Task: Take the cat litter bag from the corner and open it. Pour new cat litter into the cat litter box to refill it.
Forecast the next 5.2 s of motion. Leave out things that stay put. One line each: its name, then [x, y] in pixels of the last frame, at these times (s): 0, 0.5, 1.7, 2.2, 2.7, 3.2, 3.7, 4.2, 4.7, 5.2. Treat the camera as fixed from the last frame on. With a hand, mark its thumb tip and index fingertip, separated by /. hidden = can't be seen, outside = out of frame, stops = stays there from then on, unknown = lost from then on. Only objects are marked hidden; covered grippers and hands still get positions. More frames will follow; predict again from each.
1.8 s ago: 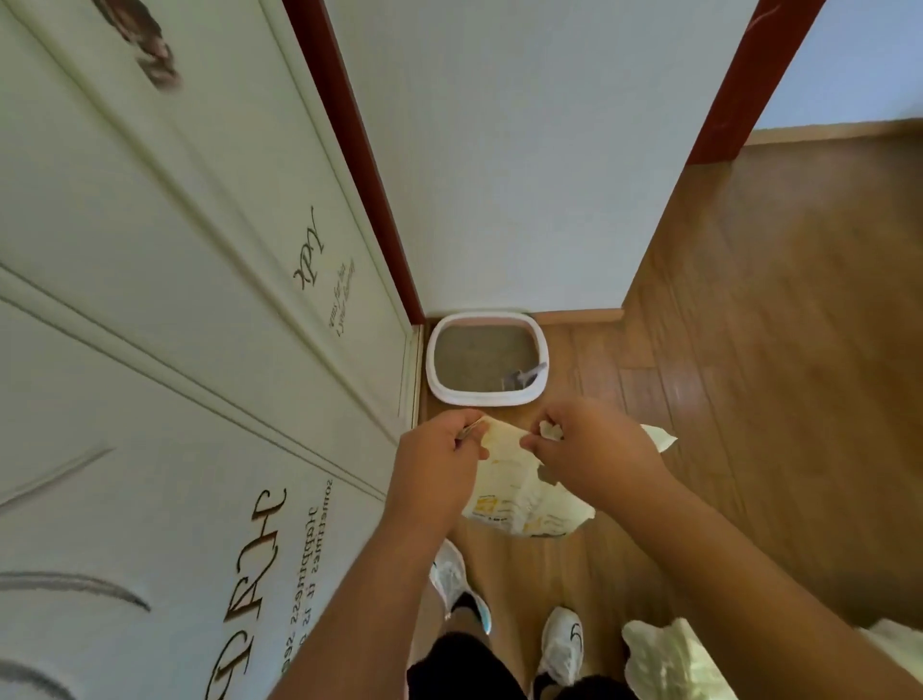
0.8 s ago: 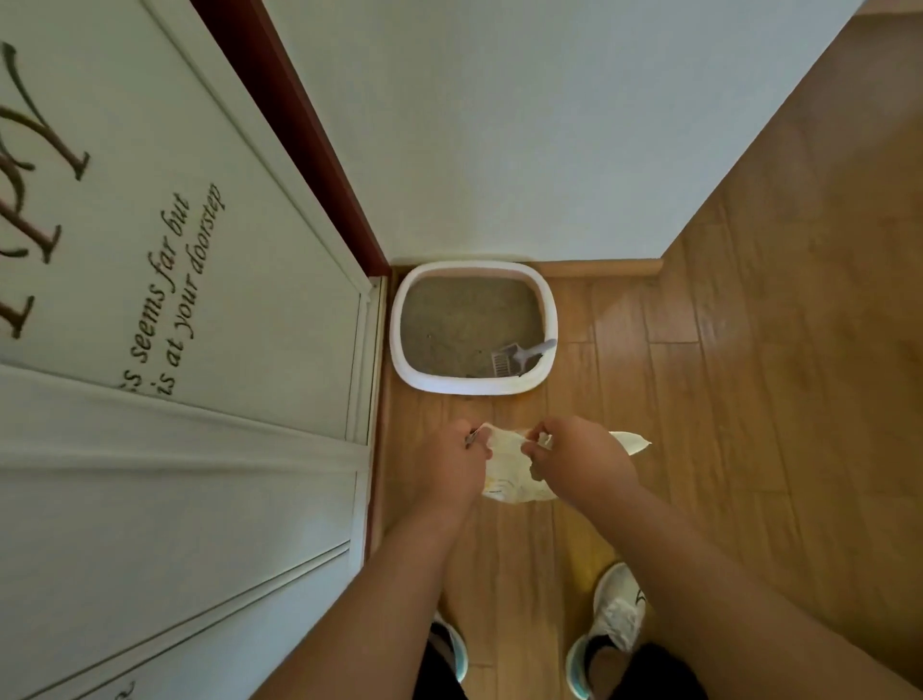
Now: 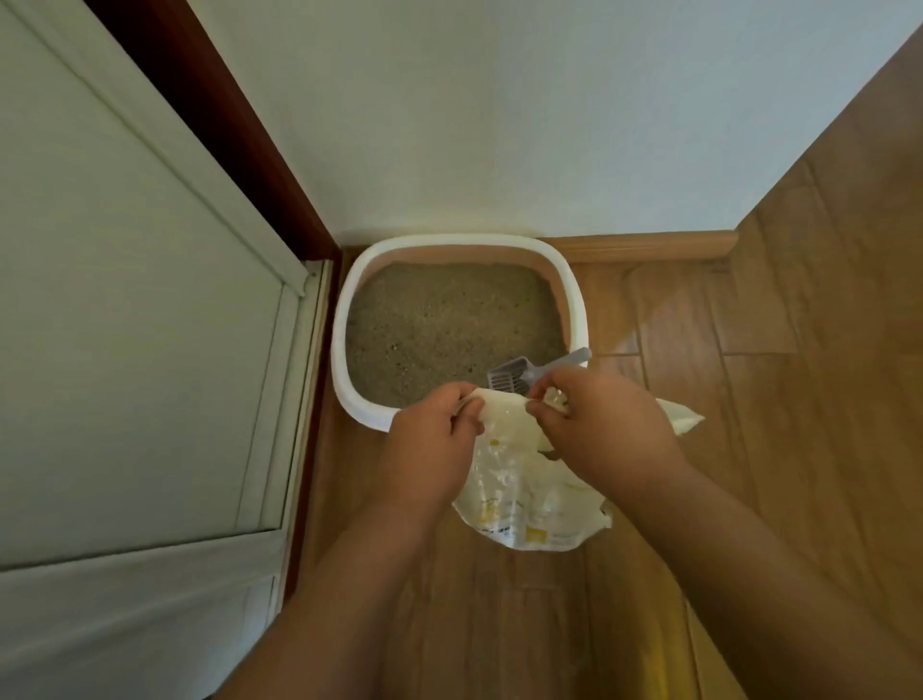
cream cat litter bag with yellow print: [526, 483] [526, 470] [571, 494] [580, 482] [574, 482] [557, 481] [567, 502] [577, 480] [568, 464] [560, 446]
left hand: [477, 396]/[480, 391] [471, 365]/[468, 343] [570, 427]/[564, 413] [535, 440]/[577, 397] [605, 369]/[588, 353] [583, 357]/[561, 359] [649, 391]/[620, 392] [691, 379]/[655, 394] [663, 335]/[626, 348] [631, 289]/[592, 324]
right hand: [526, 399]/[532, 401] [514, 357]/[519, 361] [591, 374]/[593, 359] [568, 362]/[551, 342] [600, 340]/[580, 308] [562, 441]/[572, 357] [572, 478]/[555, 441] [596, 539]/[567, 469] [598, 527]/[580, 468] [605, 529]/[588, 469]

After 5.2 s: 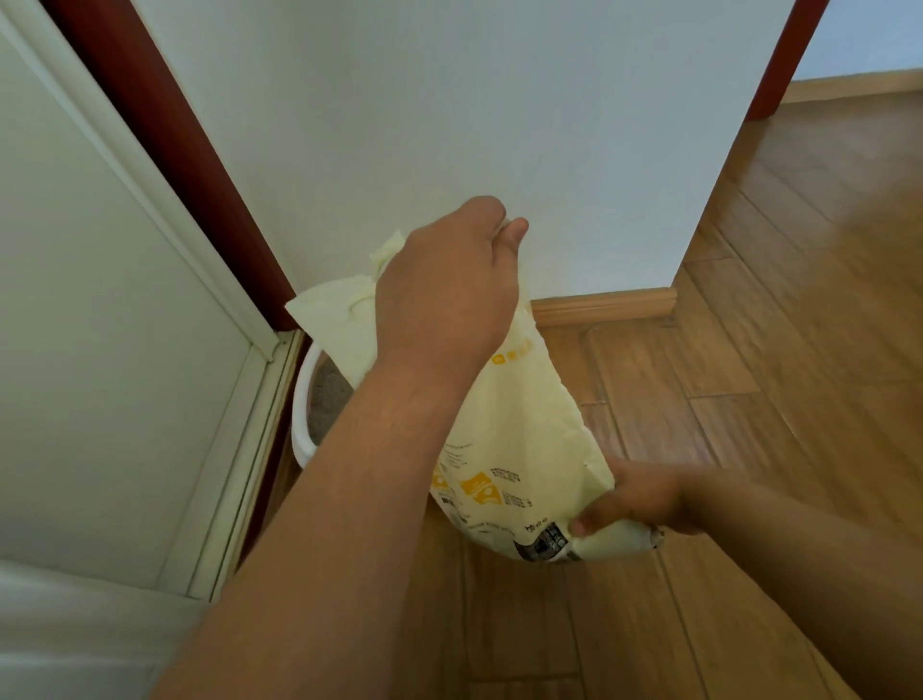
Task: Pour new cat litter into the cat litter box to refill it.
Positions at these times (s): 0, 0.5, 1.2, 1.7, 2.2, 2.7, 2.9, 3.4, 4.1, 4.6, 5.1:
cream cat litter bag with yellow print: [498, 421] [508, 368] [460, 407] [475, 405] [489, 404] [496, 405] [498, 405] [503, 407] [503, 409] [500, 411] [495, 412]
left hand: [513, 212]/[489, 254] [428, 158]/[427, 196] [354, 249]/[368, 255] [356, 272]/[371, 270] [358, 282]/[363, 279] [352, 296]/[366, 297] [350, 301]/[362, 299] [347, 308]/[360, 308] [341, 321]/[350, 317] [336, 324]/[346, 321] [335, 329]/[344, 323]
right hand: [569, 541]/[550, 488] [600, 466]/[593, 431] [576, 444]/[557, 433] [599, 428]/[583, 431] [607, 414]/[582, 411] [612, 401]/[574, 391] [612, 396]/[575, 386] [608, 393]/[574, 381] [594, 391]/[566, 378] [590, 390]/[559, 374] [579, 386]/[551, 369]

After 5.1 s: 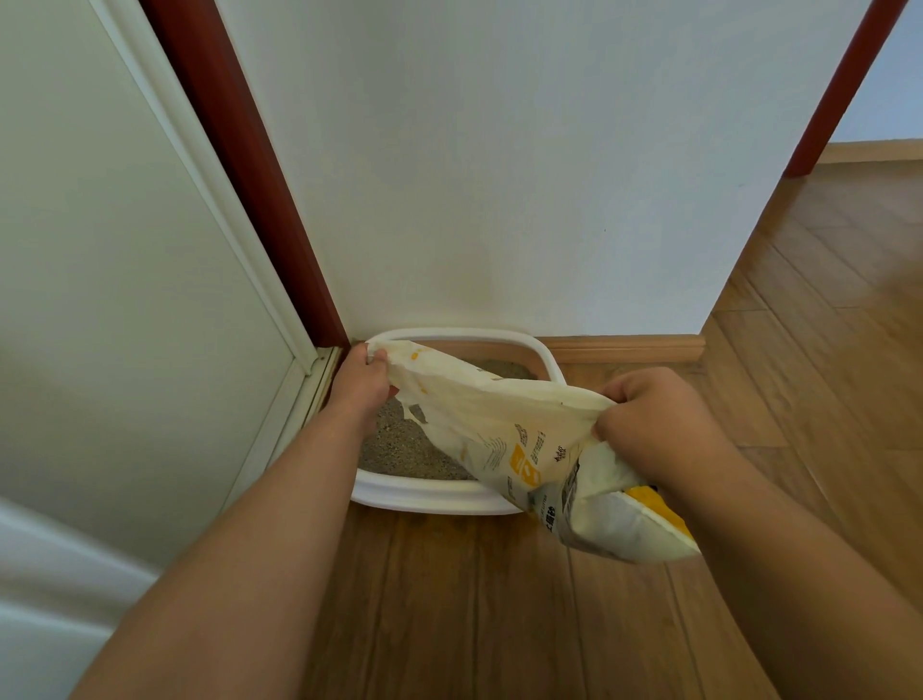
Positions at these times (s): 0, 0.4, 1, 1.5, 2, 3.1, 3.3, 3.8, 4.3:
cream cat litter bag with yellow print: [524, 440] [522, 439] [520, 441] [518, 448] [533, 466] [543, 500] [538, 508] [524, 511] [531, 517]
left hand: [377, 350]/[384, 345] [376, 350]/[382, 345] [373, 350]/[382, 346] [377, 342]/[387, 346] [431, 351]/[438, 362] [483, 373]/[483, 382] [496, 383]/[497, 401] [411, 414]/[427, 394] [426, 446]/[447, 401]
right hand: [608, 422]/[582, 403] [606, 419]/[580, 403] [606, 420]/[580, 402] [616, 443]/[599, 440] [636, 474]/[631, 481] [497, 414]/[503, 365] [493, 409]/[494, 370] [521, 419]/[481, 376] [536, 429]/[501, 420]

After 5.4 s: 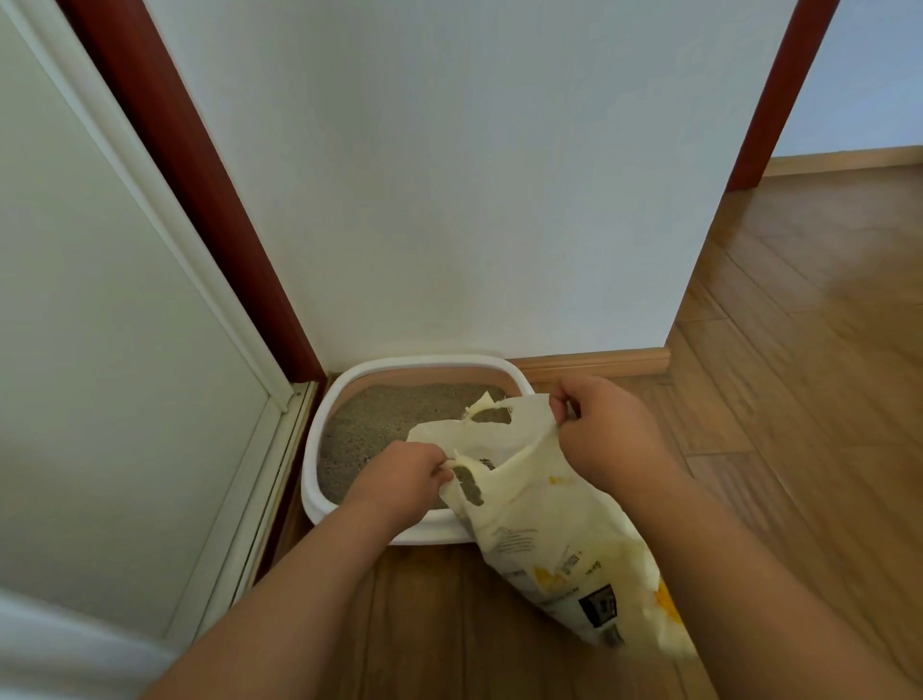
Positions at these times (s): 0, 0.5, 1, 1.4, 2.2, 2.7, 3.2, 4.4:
cream cat litter bag with yellow print: [555, 531] [590, 508] [577, 513] [566, 521] [573, 528] [570, 533] [562, 531] [586, 500]
left hand: [447, 466]/[439, 481] [490, 437]/[482, 456] [491, 438]/[494, 432] [505, 439]/[499, 442] [481, 452]/[463, 461] [494, 440]/[481, 418] [487, 452]/[473, 431] [502, 435]/[506, 435]
right hand: [584, 425]/[558, 423] [646, 394]/[611, 372] [641, 415]/[581, 398] [616, 428]/[578, 414] [635, 433]/[653, 435] [645, 436]/[659, 440] [627, 455]/[653, 431] [652, 451]/[641, 442]

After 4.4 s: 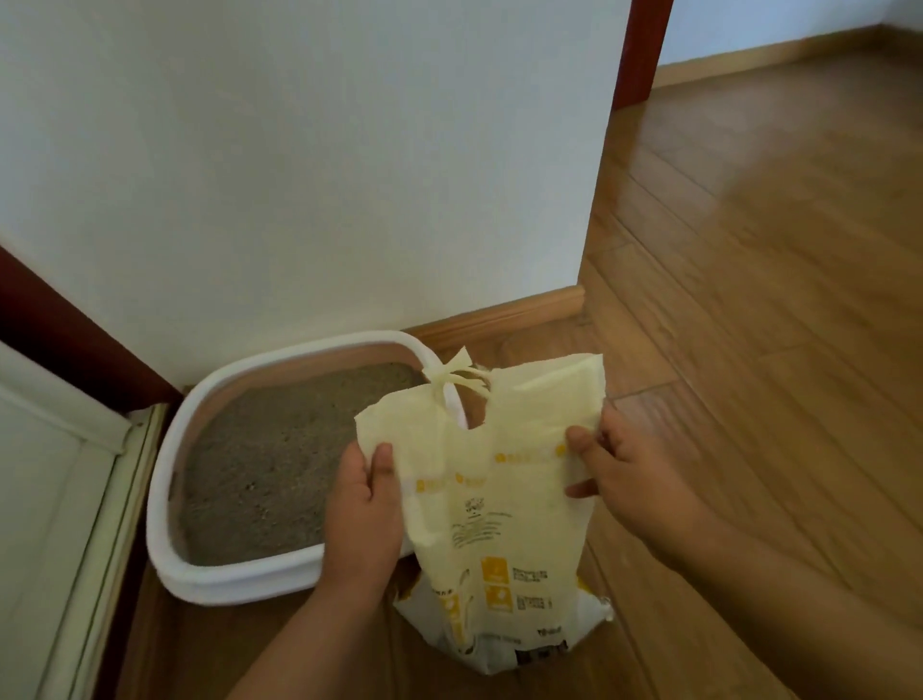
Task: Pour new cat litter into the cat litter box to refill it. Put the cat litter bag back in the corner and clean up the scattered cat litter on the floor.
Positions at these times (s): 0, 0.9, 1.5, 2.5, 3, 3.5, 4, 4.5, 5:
cream cat litter bag with yellow print: [498, 512] [577, 428] [525, 302] [499, 281] [480, 272] stops
left hand: [384, 443]/[391, 440] [467, 352]/[483, 367] [429, 239]/[434, 243] [435, 283]/[431, 284] [437, 287]/[425, 277] [383, 381]/[388, 368] [266, 508]/[267, 511] [205, 587]/[208, 567] [215, 653]/[243, 612]
right hand: [572, 425]/[558, 414] [666, 321]/[652, 324] [604, 231]/[597, 235] [579, 243]/[570, 250] [534, 274]/[561, 217] [497, 325]/[502, 299] [385, 406]/[398, 365] [338, 503]/[351, 447] [363, 550]/[363, 526]

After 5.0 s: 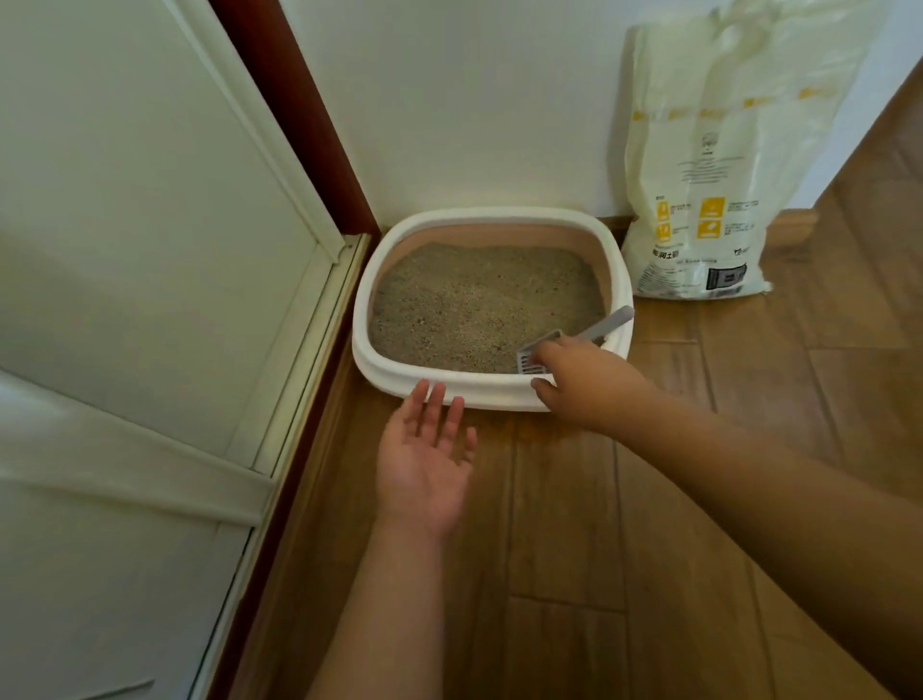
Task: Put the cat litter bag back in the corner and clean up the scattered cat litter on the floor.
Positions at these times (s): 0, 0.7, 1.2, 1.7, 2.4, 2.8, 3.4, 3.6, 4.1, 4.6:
small gray litter clump: hidden hidden hidden hidden [443, 396] [419, 415] [382, 444] [380, 445] [361, 450] [357, 453]
left hand: [419, 399]/[437, 383] [382, 431]/[414, 411] [396, 430]/[423, 408] [366, 447]/[390, 421] [375, 416]/[400, 391] [388, 387]/[417, 359] [360, 395]/[383, 366] [358, 397]/[383, 367] [340, 402]/[364, 375] [337, 406]/[360, 379]
right hand: [532, 377]/[533, 363] [495, 458]/[478, 415] [504, 456]/[496, 435] [525, 455]/[515, 442] [437, 408]/[431, 393] [412, 445]/[424, 421] [444, 418]/[454, 417] [453, 443]/[467, 414] [454, 471]/[461, 433] [495, 455]/[486, 445]

